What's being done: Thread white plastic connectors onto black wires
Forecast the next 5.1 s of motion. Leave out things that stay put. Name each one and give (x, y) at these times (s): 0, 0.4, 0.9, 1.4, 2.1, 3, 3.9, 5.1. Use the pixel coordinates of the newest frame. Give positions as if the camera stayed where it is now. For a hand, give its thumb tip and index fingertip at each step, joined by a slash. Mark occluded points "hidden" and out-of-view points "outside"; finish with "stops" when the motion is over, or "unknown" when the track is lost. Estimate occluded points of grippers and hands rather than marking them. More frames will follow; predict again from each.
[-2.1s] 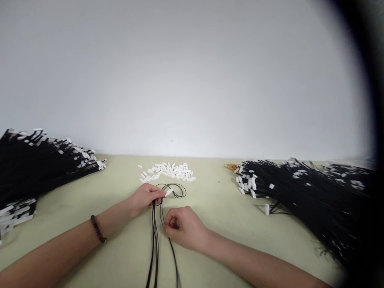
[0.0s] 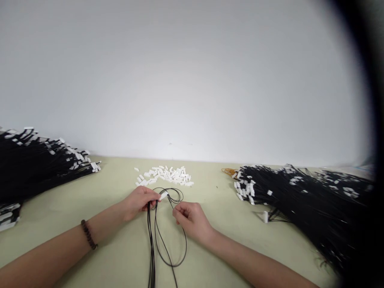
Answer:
bundle of black wires with white connector: (152, 208) (152, 208) (151, 209) (153, 219) (145, 192) (153, 216) (148, 208) (150, 209)
left hand: (162, 196)/(160, 203) (162, 196)/(160, 203) (162, 198)/(161, 205) (166, 208)/(160, 217) (154, 177)/(155, 182) (166, 205)/(164, 212) (159, 196)/(155, 203) (160, 197)/(159, 203)
right hand: (177, 211)/(178, 220) (179, 211)/(177, 221) (179, 212)/(177, 221) (176, 217)/(174, 222) (175, 216)/(171, 214) (161, 249)/(159, 244) (205, 180)/(197, 176) (179, 213)/(179, 221)

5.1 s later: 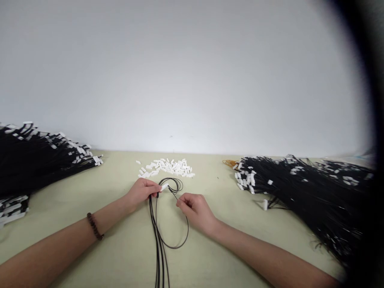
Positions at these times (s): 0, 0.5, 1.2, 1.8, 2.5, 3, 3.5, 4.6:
bundle of black wires with white connector: (152, 199) (153, 205) (160, 214) (147, 185) (155, 205) (154, 201) stops
left hand: (162, 187)/(161, 193) (166, 193)/(164, 199) (173, 202)/(170, 210) (156, 172)/(156, 179) (166, 194)/(163, 202) (164, 187)/(164, 195) (164, 186)/(162, 195) (162, 185)/(162, 193)
right hand: (181, 202)/(181, 209) (181, 205)/(181, 210) (181, 207)/(180, 212) (178, 206)/(173, 208) (174, 178)/(171, 174) (156, 200)/(159, 209) (159, 199)/(160, 206) (167, 204)/(165, 206)

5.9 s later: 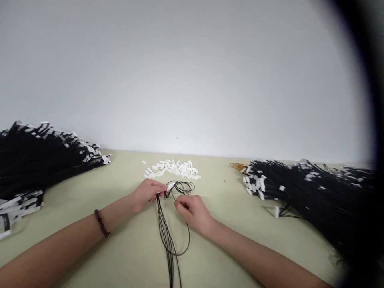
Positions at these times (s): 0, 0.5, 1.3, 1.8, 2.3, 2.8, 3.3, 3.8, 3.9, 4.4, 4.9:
bundle of black wires with white connector: (160, 200) (159, 199) (159, 200) (159, 200) (159, 201) (159, 202) (160, 204) (162, 208) (162, 208) (149, 181) (154, 187)
left hand: (168, 187)/(168, 194) (168, 186)/(167, 194) (169, 187)/(166, 195) (168, 188)/(168, 194) (169, 189)/(169, 196) (169, 190)/(169, 197) (171, 192)/(170, 199) (172, 195)/(172, 202) (173, 196)/(173, 204) (158, 168)/(159, 172) (163, 173)/(162, 178)
right hand: (179, 203)/(184, 211) (182, 207)/(185, 212) (180, 206)/(182, 214) (181, 202)/(180, 212) (176, 199)/(175, 203) (177, 199)/(175, 208) (179, 202)/(179, 210) (179, 203)/(177, 210) (178, 203)/(177, 210) (175, 204)/(171, 206) (177, 201)/(174, 205)

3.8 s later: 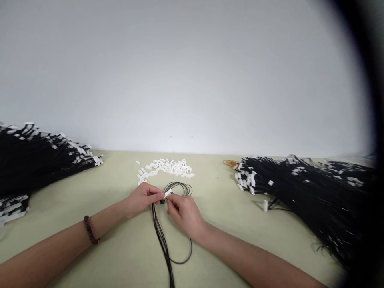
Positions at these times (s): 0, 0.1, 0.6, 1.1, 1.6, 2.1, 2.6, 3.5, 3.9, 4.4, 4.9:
bundle of black wires with white connector: (155, 207) (155, 208) (141, 181) (146, 187) (147, 191) (149, 195) (154, 200) (155, 201) (159, 210) (159, 211) (144, 183)
left hand: (165, 194)/(165, 201) (166, 195)/(165, 203) (150, 168)/(151, 172) (155, 173)/(155, 177) (156, 177)/(157, 182) (158, 182)/(159, 187) (163, 186)/(164, 192) (164, 187)/(165, 193) (167, 194)/(167, 203) (168, 196)/(169, 204) (152, 168)/(153, 172)
right hand: (171, 202)/(170, 209) (171, 202)/(169, 209) (167, 203)/(163, 205) (169, 200)/(167, 204) (212, 151)/(209, 145) (204, 161)/(200, 162) (176, 198)/(171, 205) (175, 200)/(173, 207) (175, 201)/(174, 210) (174, 203)/(174, 212) (168, 204)/(166, 204)

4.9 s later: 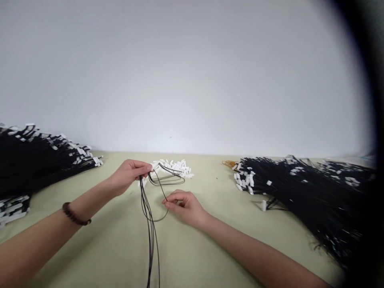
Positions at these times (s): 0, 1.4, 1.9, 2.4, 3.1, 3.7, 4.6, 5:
bundle of black wires with white connector: (143, 183) (153, 205) (151, 200) (152, 200) (154, 201) (153, 202) (158, 206) (143, 180)
left hand: (151, 168)/(153, 172) (163, 193)/(161, 202) (162, 189)/(160, 195) (163, 189)/(162, 195) (163, 188)/(163, 195) (163, 189)/(163, 196) (166, 190)/(165, 197) (148, 166)/(151, 170)
right hand: (168, 204)/(165, 204) (160, 211)/(158, 216) (214, 159)/(205, 154) (192, 171)/(190, 168) (174, 202)/(175, 209) (174, 203)/(174, 209) (173, 200)/(173, 208) (169, 213)/(165, 213)

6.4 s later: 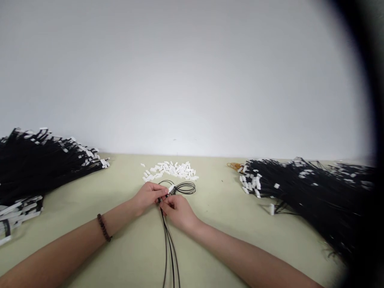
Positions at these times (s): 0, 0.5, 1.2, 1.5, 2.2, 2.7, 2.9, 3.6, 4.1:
right hand: (164, 203)/(165, 213) (168, 202)/(164, 210) (186, 200)/(179, 204) (255, 180)/(244, 172) (173, 197)/(171, 201) stops

